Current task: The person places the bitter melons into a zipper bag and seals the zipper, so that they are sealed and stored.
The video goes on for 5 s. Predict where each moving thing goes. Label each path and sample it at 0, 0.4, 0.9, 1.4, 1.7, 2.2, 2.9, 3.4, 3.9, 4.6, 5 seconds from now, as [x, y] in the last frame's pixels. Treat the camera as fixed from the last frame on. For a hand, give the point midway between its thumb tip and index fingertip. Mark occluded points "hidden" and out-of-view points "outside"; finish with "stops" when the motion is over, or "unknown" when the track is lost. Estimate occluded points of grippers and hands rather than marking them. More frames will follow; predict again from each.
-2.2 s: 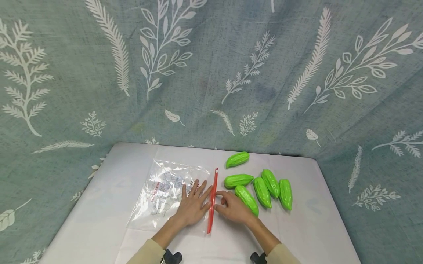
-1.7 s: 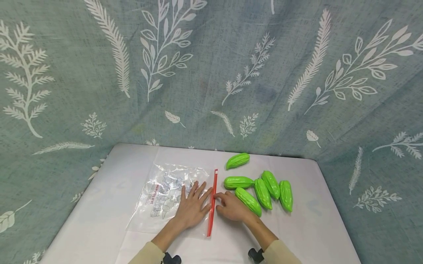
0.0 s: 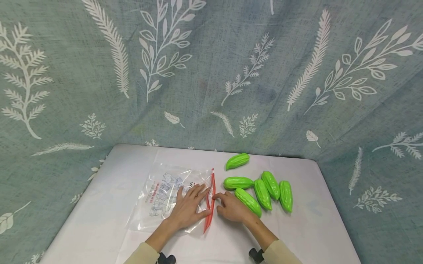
left hand: [202, 198] [201, 197] [200, 194] [200, 193] [199, 192] [199, 197] [197, 198] [193, 197] [190, 199] [186, 196] [186, 196]

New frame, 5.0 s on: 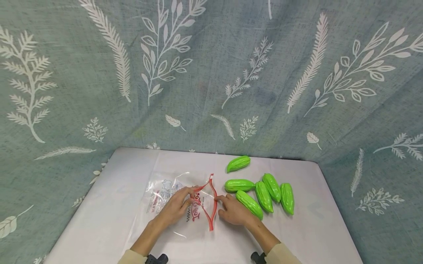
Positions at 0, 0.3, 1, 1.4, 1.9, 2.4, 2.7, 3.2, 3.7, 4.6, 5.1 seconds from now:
right hand: [209, 205] [209, 204] [208, 206] [208, 206] [210, 205] [220, 192] [231, 182] [236, 182] stops

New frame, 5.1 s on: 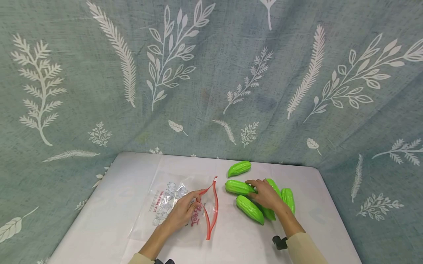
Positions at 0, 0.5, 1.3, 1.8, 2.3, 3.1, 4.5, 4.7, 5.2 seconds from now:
green bitter melon: [240, 188] [240, 187] [238, 185] [237, 185] [236, 187] [233, 189] [227, 194] stops
right hand: [238, 188] [238, 187] [237, 187] [235, 187] [235, 188] [232, 190] [226, 195] stops

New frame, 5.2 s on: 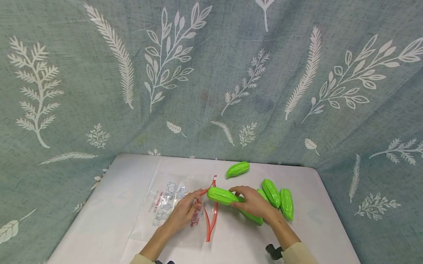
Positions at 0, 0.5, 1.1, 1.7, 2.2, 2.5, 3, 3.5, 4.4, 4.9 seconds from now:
green bitter melon: [223, 196] [222, 196] [221, 196] [220, 196] [218, 196] [217, 198] [214, 200] [212, 203] [208, 205] [206, 205]
right hand: [222, 197] [220, 197] [219, 197] [217, 197] [216, 197] [215, 198] [214, 198] [214, 199] [212, 201] [210, 203]

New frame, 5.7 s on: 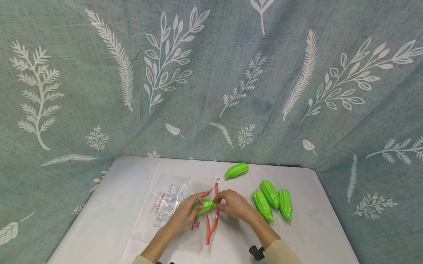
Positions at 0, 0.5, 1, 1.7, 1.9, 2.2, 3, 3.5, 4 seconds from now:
right hand: [207, 204] [208, 204] [208, 204] [218, 200] [223, 199] [231, 200] [241, 208] [241, 212] [241, 213]

